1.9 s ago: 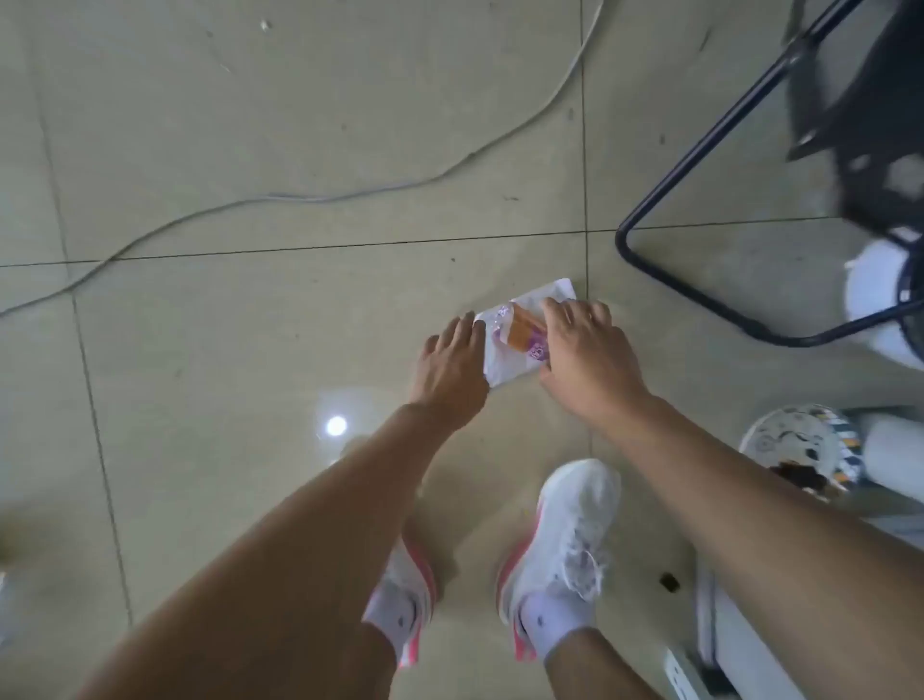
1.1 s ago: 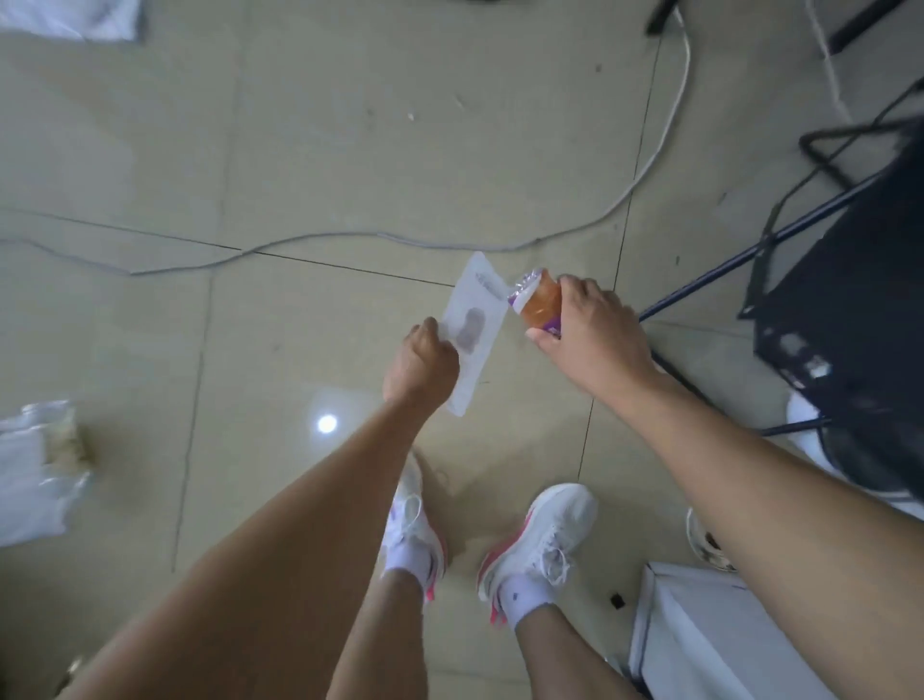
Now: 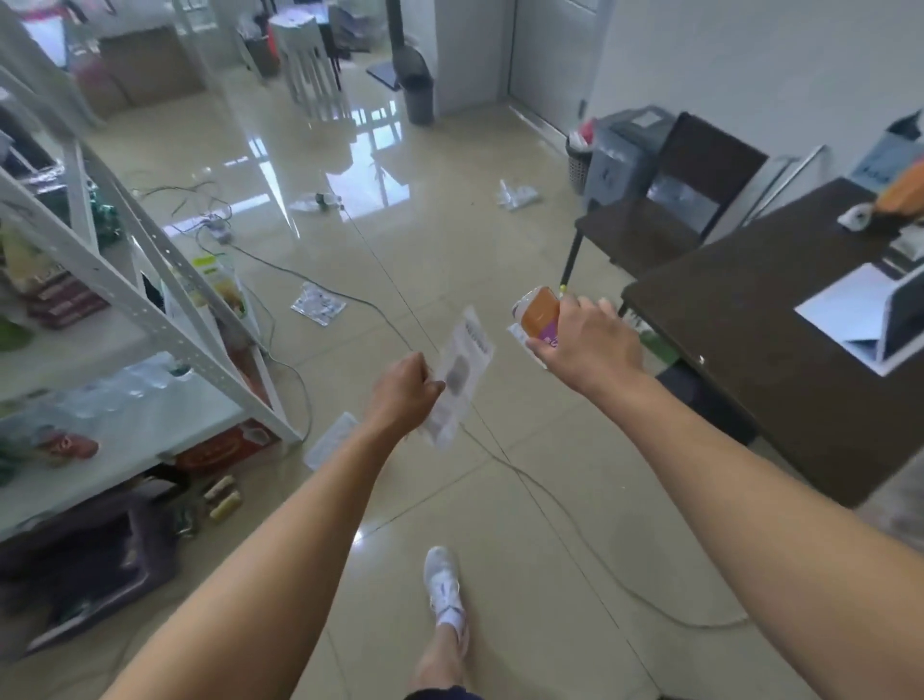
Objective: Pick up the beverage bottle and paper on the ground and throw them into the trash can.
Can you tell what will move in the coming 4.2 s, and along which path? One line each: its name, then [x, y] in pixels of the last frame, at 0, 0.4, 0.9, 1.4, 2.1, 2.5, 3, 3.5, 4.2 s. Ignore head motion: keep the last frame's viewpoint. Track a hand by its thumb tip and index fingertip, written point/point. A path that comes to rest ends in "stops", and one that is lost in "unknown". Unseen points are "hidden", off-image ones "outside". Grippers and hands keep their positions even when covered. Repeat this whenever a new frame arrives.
orange and purple beverage bottle: [541, 315] [461, 197] [429, 122] [383, 52] outside outside outside outside [404, 11]
white flat packet with gray picture: [459, 374] [391, 258] [385, 174] [340, 99] [363, 15] outside outside outside [396, 27]
left hand: [435, 377]/[421, 382] [373, 266]/[366, 264] [374, 179]/[367, 181] [333, 108]/[328, 112] [355, 24]/[352, 23] outside outside outside [392, 28]/[393, 32]
right hand: [526, 334]/[565, 311] [446, 212]/[482, 197] [419, 132]/[444, 119] [376, 57]/[395, 52] outside outside outside outside [401, 12]/[405, 9]

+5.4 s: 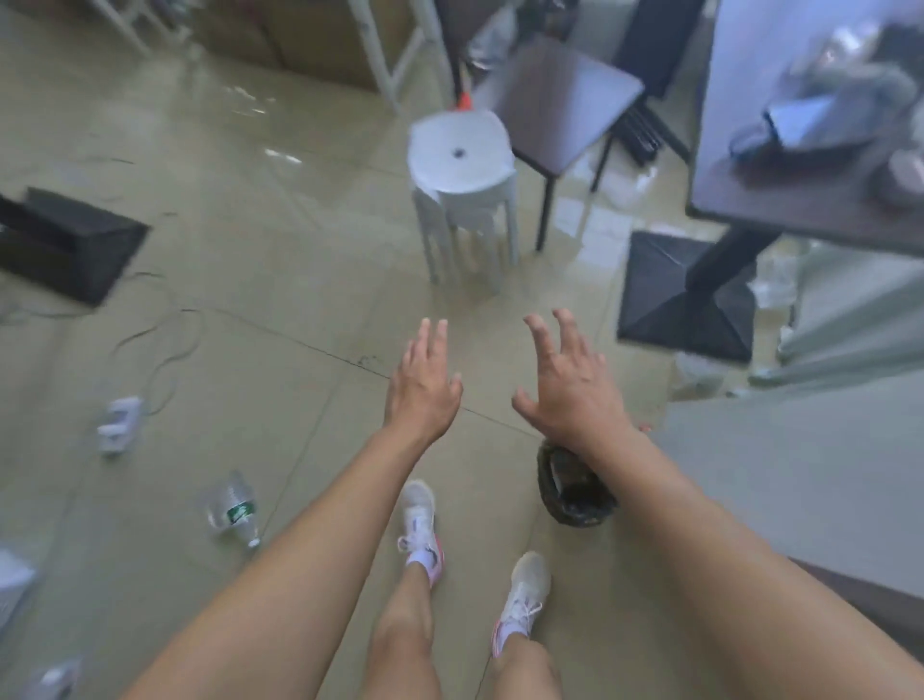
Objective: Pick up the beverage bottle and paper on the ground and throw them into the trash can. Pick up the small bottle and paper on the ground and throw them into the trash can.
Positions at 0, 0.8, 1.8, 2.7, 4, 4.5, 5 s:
left hand: [457, 372]/[436, 318] outside outside outside outside outside outside
right hand: [517, 393]/[535, 318] outside outside outside outside outside outside

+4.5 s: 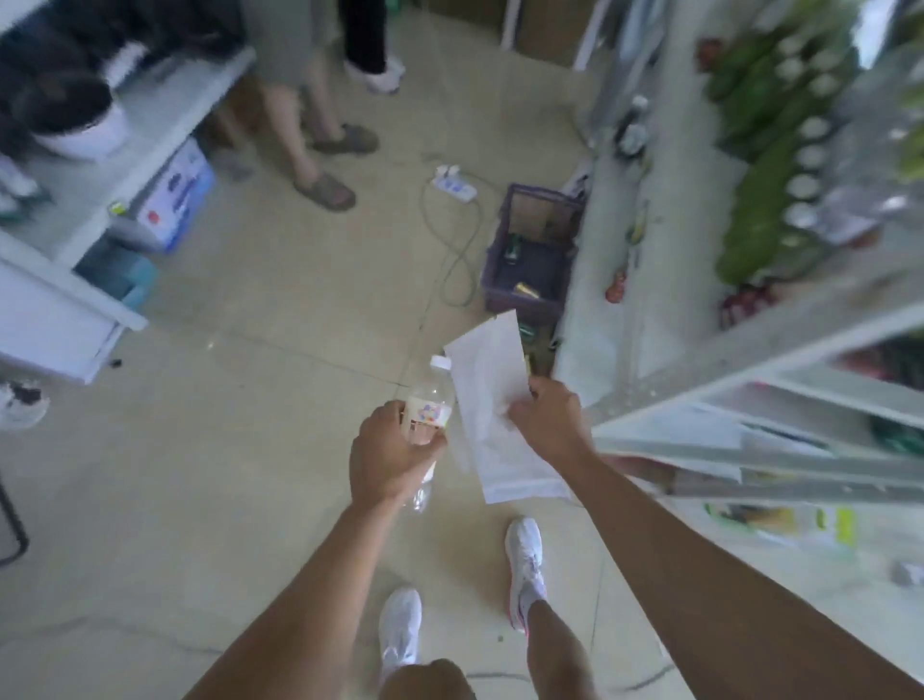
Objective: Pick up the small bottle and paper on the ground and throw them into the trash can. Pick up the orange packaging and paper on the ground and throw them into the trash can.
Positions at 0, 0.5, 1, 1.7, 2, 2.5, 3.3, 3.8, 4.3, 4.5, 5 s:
small clear bottle with white cap: [427, 414] [656, 581] outside outside hidden hidden outside outside outside stops
plain white translucent sheet: [498, 408] outside outside hidden hidden hidden outside outside outside outside hidden
left hand: [439, 435]/[420, 431] [677, 645]/[651, 607] outside unknown
right hand: [520, 412]/[515, 410] outside unknown

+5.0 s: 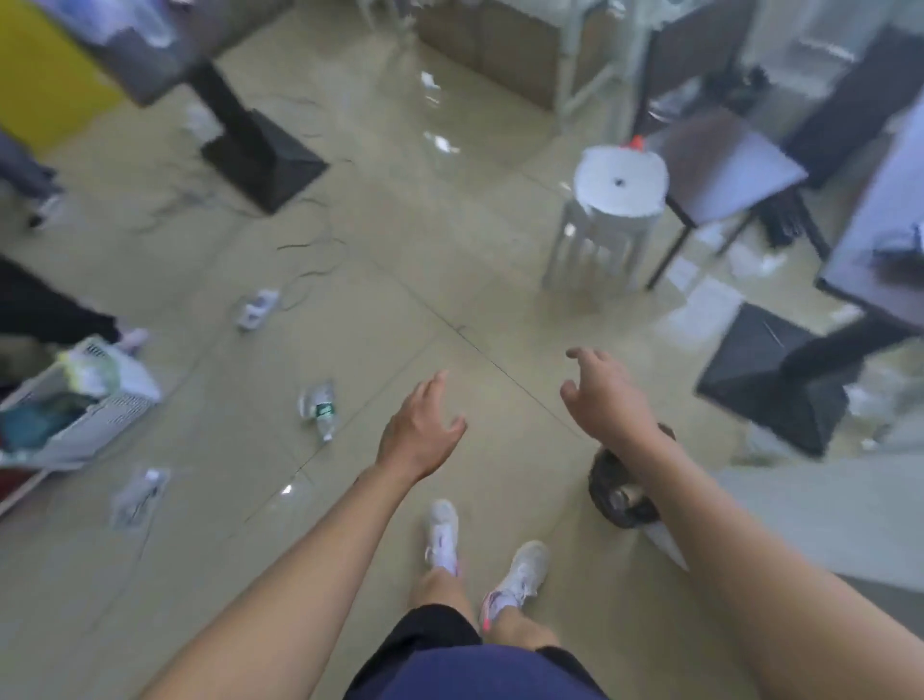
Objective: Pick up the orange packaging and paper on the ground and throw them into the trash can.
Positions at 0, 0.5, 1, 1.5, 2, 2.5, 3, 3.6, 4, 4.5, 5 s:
left hand: [461, 413]/[441, 371] [128, 647]/[72, 640] outside outside outside outside outside outside outside outside outside
right hand: [571, 383]/[572, 353] [198, 527]/[183, 496] outside outside outside outside outside outside outside outside outside

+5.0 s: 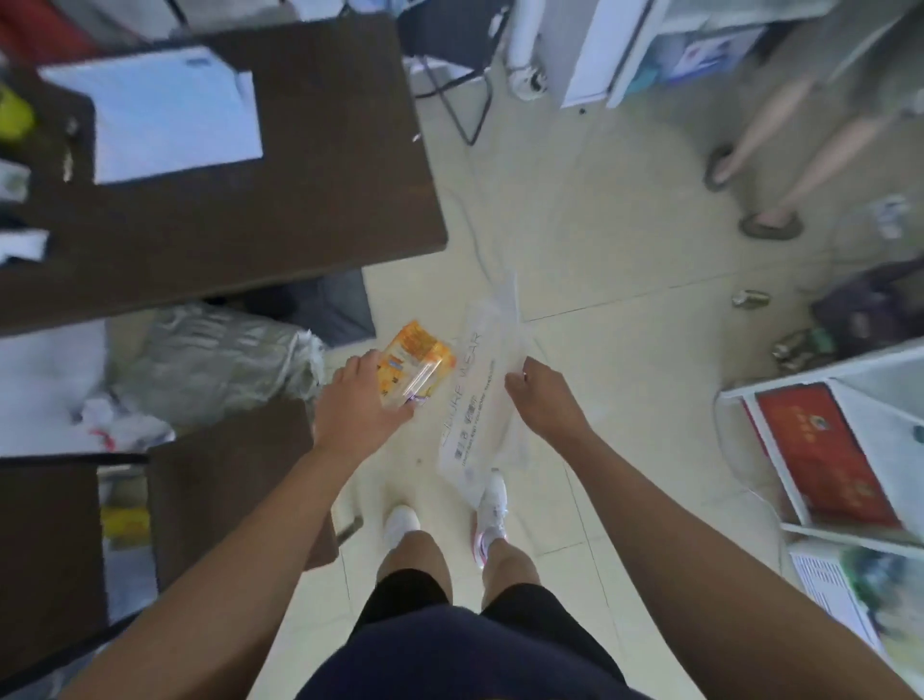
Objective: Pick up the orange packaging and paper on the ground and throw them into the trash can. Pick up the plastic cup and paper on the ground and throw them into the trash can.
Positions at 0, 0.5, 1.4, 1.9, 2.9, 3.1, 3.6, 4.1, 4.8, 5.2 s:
orange pouch with yellow cap: [413, 365] [644, 535] outside outside outside outside outside outside outside outside
white Leisure Wear wrapper: [484, 393] [708, 631] outside hidden outside outside outside outside outside outside
left hand: [420, 402]/[385, 361] [627, 592]/[620, 521] outside outside outside outside outside outside outside outside
right hand: [517, 375]/[517, 388] [766, 654]/[763, 686] outside unknown

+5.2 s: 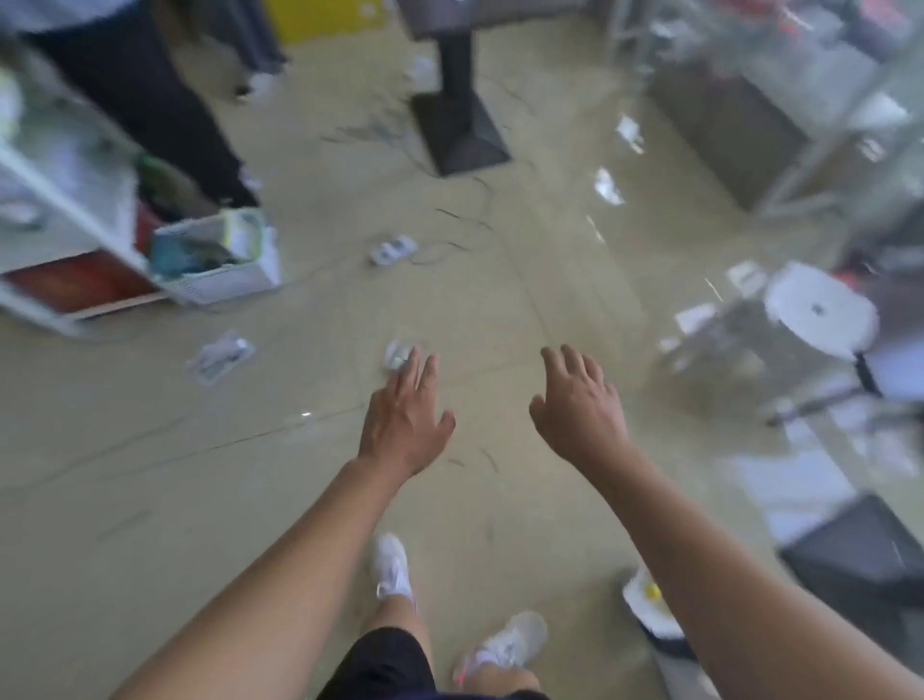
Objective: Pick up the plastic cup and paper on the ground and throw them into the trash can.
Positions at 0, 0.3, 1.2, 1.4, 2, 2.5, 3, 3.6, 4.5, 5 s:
white printed flat packet: [218, 359] [218, 359] [218, 359] [218, 359] [218, 359] [219, 356] [140, 275] [199, 183] [583, 628] [717, 635]
clear plastic cup with label: [231, 351] [231, 351] [231, 351] [231, 351] [231, 351] [232, 345] [179, 264] [263, 205] outside outside
left hand: [450, 411]/[430, 353] [138, 457]/[89, 424] [32, 321]/[3, 311] [43, 320]/[21, 311] [167, 360]/[155, 351] [211, 364]/[199, 359] [127, 294]/[120, 293] [161, 200]/[182, 201] [546, 580]/[559, 584] [698, 614]/[713, 610]
right hand: [543, 397]/[549, 352] [217, 393]/[211, 354] [84, 288]/[80, 273] [88, 286]/[85, 272] [190, 329]/[186, 317] [221, 349]/[221, 331] [154, 266]/[171, 244] [195, 195]/[251, 194] outside [727, 697]/outside

